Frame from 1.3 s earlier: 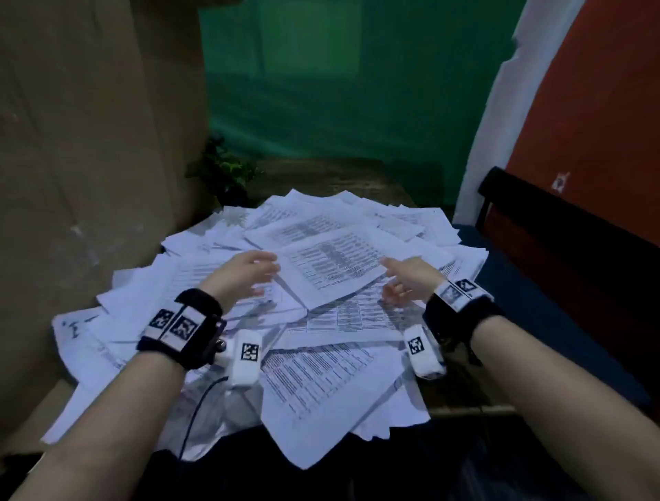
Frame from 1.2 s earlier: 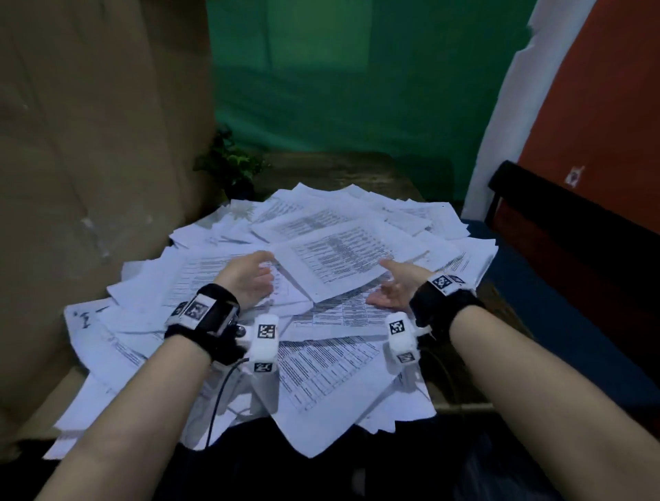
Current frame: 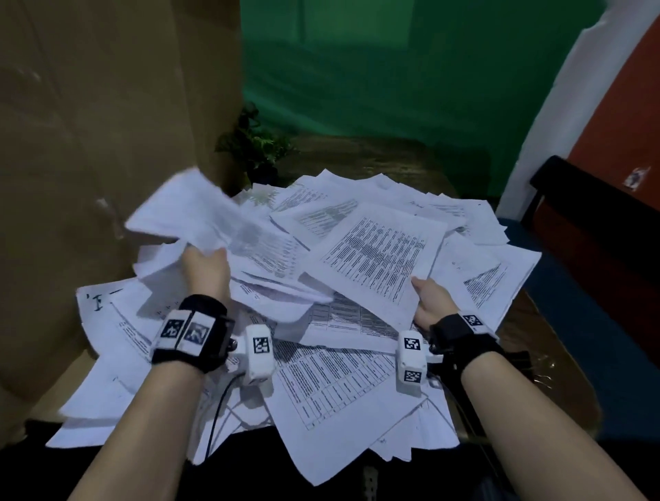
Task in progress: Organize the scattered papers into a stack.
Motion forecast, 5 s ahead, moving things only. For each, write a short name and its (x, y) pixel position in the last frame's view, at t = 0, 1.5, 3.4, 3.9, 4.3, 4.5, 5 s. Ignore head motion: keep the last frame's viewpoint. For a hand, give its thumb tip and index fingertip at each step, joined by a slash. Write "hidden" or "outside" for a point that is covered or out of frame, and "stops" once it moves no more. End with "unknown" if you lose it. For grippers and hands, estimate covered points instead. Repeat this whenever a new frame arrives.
stack of printed papers: (376, 258) (363, 157) hidden (365, 283) (358, 286) stops
printed table sheet: (335, 393) (335, 393) (368, 254) (366, 279) (361, 283) stops
bunch of printed table sheets: hidden hidden hidden (220, 304) (220, 304) (216, 327) (219, 325)
left hand: (222, 252)/(218, 250) (271, 146)/(275, 145) (318, 204)/(315, 191) (337, 218)/(332, 204) (148, 271)/(107, 277) (168, 299)/(118, 305) (187, 301)/(129, 317)
right hand: (412, 280)/(408, 281) (402, 177)/(413, 145) (429, 291)/(424, 298) (396, 295)/(400, 296) (394, 288)/(398, 296) (397, 289)/(403, 291) (396, 295)/(402, 288)

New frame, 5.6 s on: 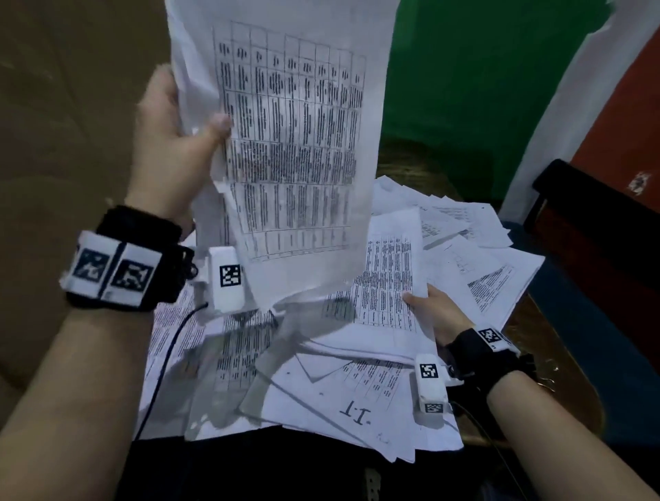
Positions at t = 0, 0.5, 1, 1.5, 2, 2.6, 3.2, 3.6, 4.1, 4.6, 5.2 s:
stack of printed papers: (376, 289) (360, 277) (373, 195) (378, 202) (371, 278) (361, 285) (364, 290) (347, 288) (341, 291) (305, 218) (301, 251)
bunch of printed table sheets: (289, 145) (362, 271) hidden hidden hidden hidden hidden hidden hidden hidden hidden
bunch of printed table sheets: hidden (200, 274) (200, 274) (200, 274) (213, 280) (212, 261) (276, 67) (373, 192) (380, 207) (391, 234) (397, 261)
left hand: (229, 116)/(210, 80) (317, 243)/(320, 242) (309, 175)/(311, 173) (308, 200)/(309, 196) (184, 266)/(140, 273) (177, 265)/(179, 269) (189, 53)/(196, 45) (287, 195)/(293, 194) (302, 263)/(303, 237) (287, 241)/(295, 241) (299, 270)/(305, 260)
right hand: (402, 293)/(398, 290) (430, 266)/(421, 277) (417, 229)/(425, 201) (385, 244)/(393, 235) (397, 275)/(403, 283) (397, 291)/(396, 289) (401, 284)/(407, 282) (408, 210)/(400, 214) (453, 217)/(440, 225) (459, 240)/(455, 246) (460, 242)/(453, 249)

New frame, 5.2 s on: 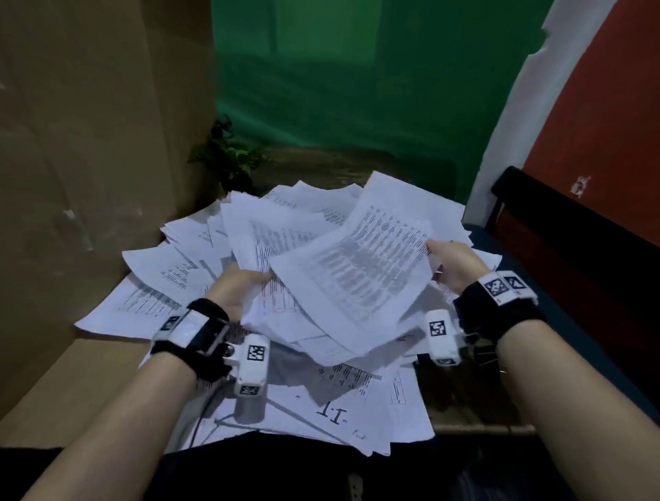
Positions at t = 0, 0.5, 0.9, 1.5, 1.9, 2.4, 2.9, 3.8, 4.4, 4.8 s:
stack of printed papers: (273, 258) (270, 204) (342, 245) (348, 200) (345, 211) (346, 210) (342, 185) (345, 285) (344, 297) (345, 299)
bunch of printed table sheets: (366, 263) (383, 206) (345, 253) hidden hidden hidden hidden hidden hidden hidden
left hand: (271, 277)/(278, 266) (249, 232)/(252, 217) (293, 231)/(301, 219) (303, 168)/(280, 155) (299, 179)/(286, 173) (292, 182)/(279, 183) (269, 189)/(276, 195) (296, 262)/(308, 258) (286, 255)/(290, 272) (286, 292)/(296, 280)
right hand: (424, 243)/(418, 250) (441, 173)/(419, 178) (400, 204)/(390, 207) (393, 160)/(394, 157) (390, 183)/(382, 187) (393, 182)/(388, 185) (401, 214)/(413, 234) (498, 185)/(486, 177) (384, 311)/(389, 313) (378, 299)/(388, 308)

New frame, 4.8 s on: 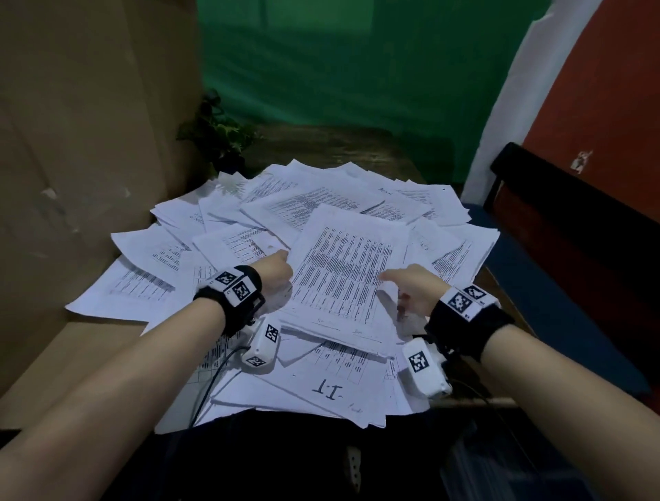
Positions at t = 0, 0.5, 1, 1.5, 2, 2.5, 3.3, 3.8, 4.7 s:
stack of printed papers: (340, 277) (340, 273) (341, 274) (343, 273) (344, 311) (344, 311) (350, 276) (338, 276) (337, 276)
table sheet headed IT: hidden (210, 320) (212, 322) (218, 276) (323, 163) (395, 189) (353, 266) (343, 268) (342, 270)
bunch of printed table sheets: (134, 284) (134, 284) (134, 284) (134, 284) (134, 284) (134, 284) (134, 284) (134, 284) (151, 222)
left hand: (281, 272)/(291, 260) (175, 277)/(164, 283) (213, 298)/(192, 297) (209, 222)/(196, 229) (281, 149)/(279, 155) (312, 167)/(327, 180) (287, 253)/(293, 241) (296, 251)/(286, 260) (208, 259)/(165, 228)
right hand: (374, 278)/(384, 287) (380, 279)/(385, 288) (384, 279)/(383, 284) (377, 285)/(380, 286) (426, 199)/(404, 218) (434, 222)/(428, 210) (391, 282)/(390, 277) (380, 269)/(389, 271) (382, 274)/(394, 275)

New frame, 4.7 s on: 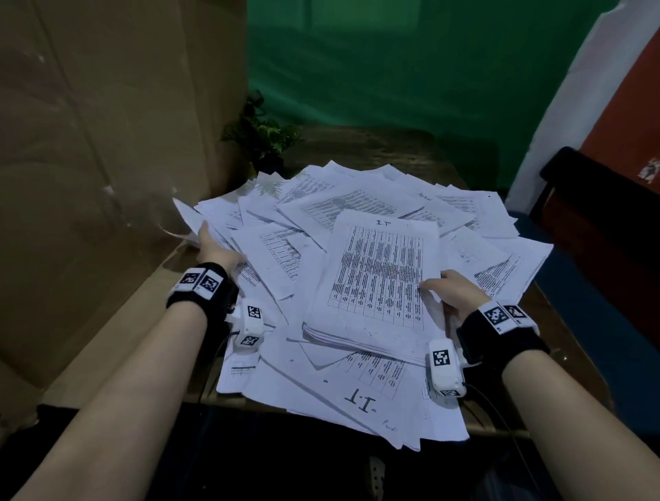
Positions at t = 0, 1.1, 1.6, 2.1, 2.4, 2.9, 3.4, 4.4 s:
stack of printed papers: (373, 284) (396, 327) stops
bunch of printed table sheets: (201, 225) (337, 149) (269, 151) (249, 202) (312, 148) (409, 216) (383, 256) (416, 259)
left hand: (245, 258)/(207, 226) (298, 156)/(244, 121) (216, 144)/(217, 133) (277, 216)/(262, 190) (319, 165)/(311, 133) (327, 263)/(333, 258) (363, 287)/(367, 293) (291, 244)/(290, 222)
right hand: (419, 284)/(431, 285) (388, 210)/(395, 205) (436, 287)/(441, 287) (461, 273)/(460, 267) (442, 277)/(436, 267) (425, 280)/(419, 276) (414, 259)/(410, 271) (445, 300)/(453, 295)

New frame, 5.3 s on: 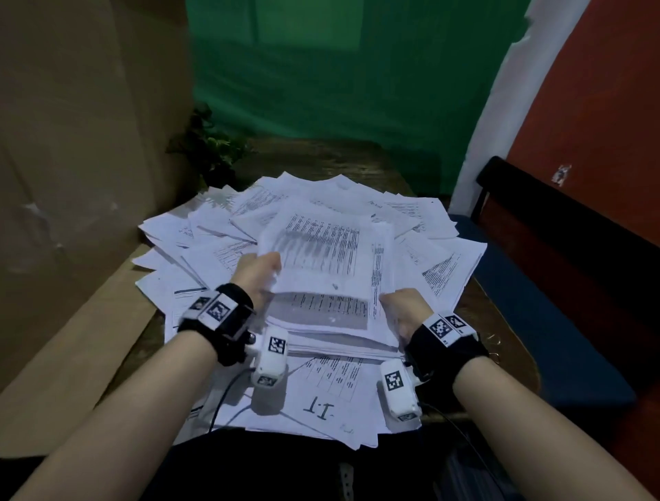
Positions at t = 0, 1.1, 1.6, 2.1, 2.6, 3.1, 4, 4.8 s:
stack of printed papers: (330, 325) (336, 283) (327, 287) (330, 285) hidden hidden (332, 340) (329, 292)
bunch of printed table sheets: (325, 263) (337, 277) (333, 278) (336, 277) hidden hidden hidden hidden
forms with black bars: (191, 310) (191, 310) (195, 351) (177, 167) (314, 201) (341, 243) (338, 257) (332, 281)
bunch of loose printed sheets: hidden (182, 232) (182, 232) (182, 232) (182, 232) (182, 232) (182, 232) (196, 225)
left hand: (282, 266)/(280, 264) (282, 310)/(284, 311) (205, 303)/(190, 308) (181, 190)/(171, 205) (266, 172)/(266, 190) (274, 192)/(268, 227) (282, 282)/(286, 250) (234, 263)/(235, 267)
right hand: (381, 301)/(384, 303) (362, 283)/(384, 288) (359, 291)/(374, 295) (371, 298)/(383, 292) (348, 237)/(354, 217) (368, 252)/(367, 239) (382, 256)/(393, 268) (368, 297)/(380, 293)

